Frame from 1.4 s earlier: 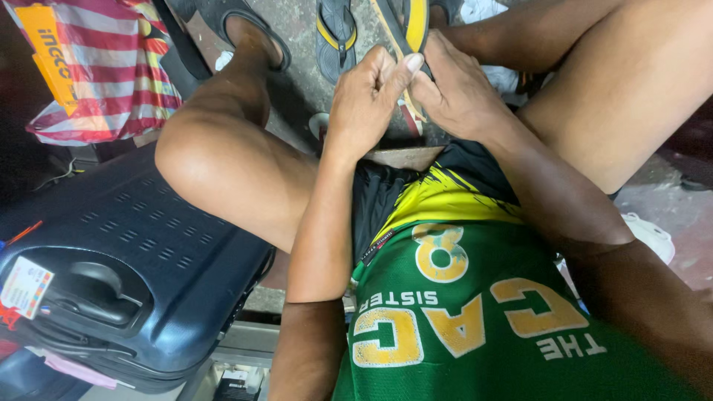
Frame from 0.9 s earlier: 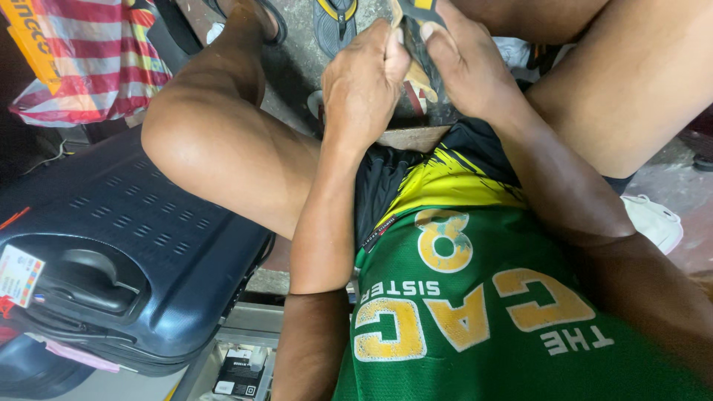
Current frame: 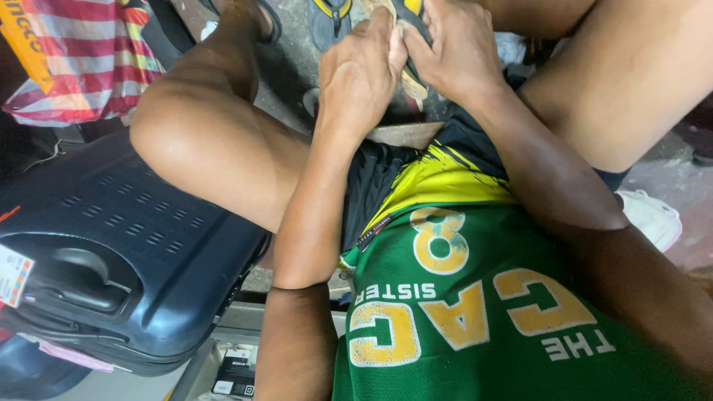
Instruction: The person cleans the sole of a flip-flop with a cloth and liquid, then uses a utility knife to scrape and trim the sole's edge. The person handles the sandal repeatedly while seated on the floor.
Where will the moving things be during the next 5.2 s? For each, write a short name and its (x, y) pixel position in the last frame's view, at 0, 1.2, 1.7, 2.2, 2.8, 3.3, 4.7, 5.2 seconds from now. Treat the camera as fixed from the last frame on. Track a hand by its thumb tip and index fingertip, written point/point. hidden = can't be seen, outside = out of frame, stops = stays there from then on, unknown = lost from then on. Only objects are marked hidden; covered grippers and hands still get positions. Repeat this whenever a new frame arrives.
gray flip-flop with yellow strap and tan sole: (408, 33) (403, 44) (402, 46) (395, 35) (386, 22) (381, 25) outside outside
left hand: (398, 29)/(385, 21) (397, 36)/(386, 36) (390, 41)/(382, 42) (366, 21)/(359, 19) (347, 15)/(364, 26) (319, 15)/outside (394, 34)/outside (422, 32)/(402, 2)

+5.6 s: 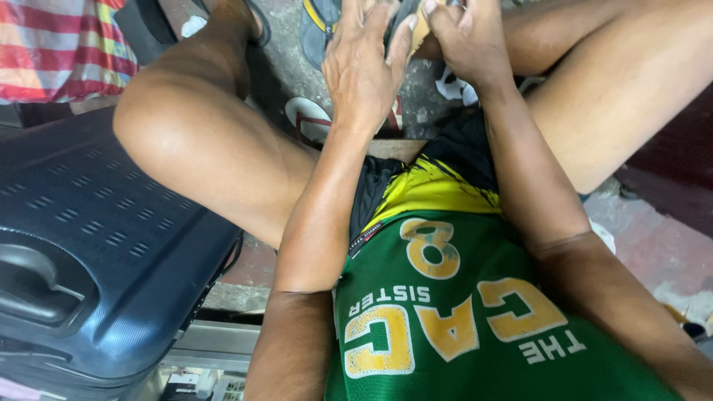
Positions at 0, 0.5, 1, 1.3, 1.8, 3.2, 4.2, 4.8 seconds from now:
gray flip-flop with yellow strap and tan sole: (408, 20) (407, 26) (401, 39) (410, 33) (422, 29) (413, 50) (406, 69) (424, 51)
left hand: (410, 24)/(389, 2) (404, 26)/(392, 0) (382, 25)/(378, 19) (394, 28)/(387, 14) (408, 41)/(407, 8) unknown
right hand: (433, 9)/(440, 7) (418, 19)/(420, 35) (414, 33)/(421, 55) (422, 28)/(421, 52) (424, 29)/(414, 50) (416, 67)/(417, 86) (427, 27)/(432, 48) (432, 19)/(429, 44)

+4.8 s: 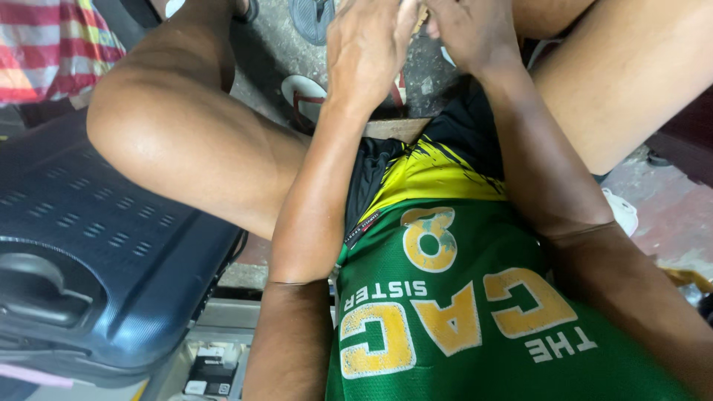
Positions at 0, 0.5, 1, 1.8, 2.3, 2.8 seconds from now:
gray flip-flop with yellow strap and tan sole: (414, 25) (388, 68) (404, 51) (397, 61) (391, 73) (400, 57)
left hand: (409, 1)/outside outside (393, 17)/(370, 21) (411, 21)/outside (395, 14)/(383, 23) (406, 7)/outside

